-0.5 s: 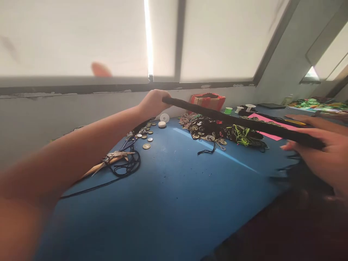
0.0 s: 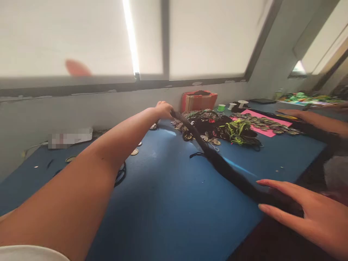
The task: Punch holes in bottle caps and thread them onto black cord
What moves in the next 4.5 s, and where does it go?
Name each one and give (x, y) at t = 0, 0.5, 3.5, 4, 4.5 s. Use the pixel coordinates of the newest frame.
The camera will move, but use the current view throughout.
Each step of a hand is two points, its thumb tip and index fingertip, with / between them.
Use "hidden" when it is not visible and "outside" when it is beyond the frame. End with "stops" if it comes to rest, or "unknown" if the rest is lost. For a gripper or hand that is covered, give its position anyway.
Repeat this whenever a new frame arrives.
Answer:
bundle of black cords: (219, 162) (167, 147) stops
single black cord: (121, 174) (115, 178) hidden hidden (49, 239)
left hand: (177, 119)/(175, 112) (91, 165)/(91, 167) unknown

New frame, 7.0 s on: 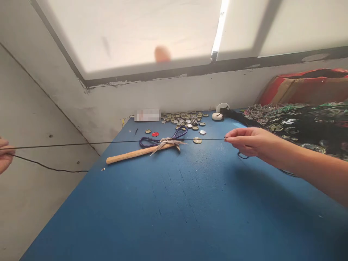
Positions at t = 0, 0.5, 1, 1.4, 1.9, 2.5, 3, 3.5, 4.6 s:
single black cord: (163, 141) (202, 145) (207, 150) (210, 154) (205, 153) (204, 157) (199, 158) (196, 146) (208, 136)
right hand: (226, 138)/(227, 143) (269, 129)/(276, 135) unknown

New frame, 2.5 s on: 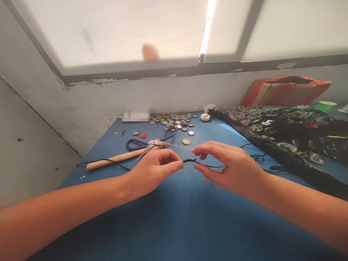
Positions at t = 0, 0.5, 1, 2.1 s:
single black cord: (191, 160) (186, 161) (183, 148) (196, 138)
left hand: (184, 163)/(182, 170) (177, 160)/(174, 165) (141, 149)/(137, 154) (129, 142)/(114, 153)
right hand: (199, 164)/(195, 156) (198, 158)/(198, 161) (212, 149)/(216, 152) (251, 132)/(247, 135)

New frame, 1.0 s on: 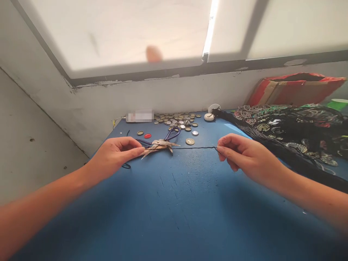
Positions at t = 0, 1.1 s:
single black cord: (188, 148) (200, 138)
left hand: (146, 149)/(142, 153) (134, 142)/(119, 152)
right hand: (217, 148)/(221, 152) (257, 131)/(253, 135)

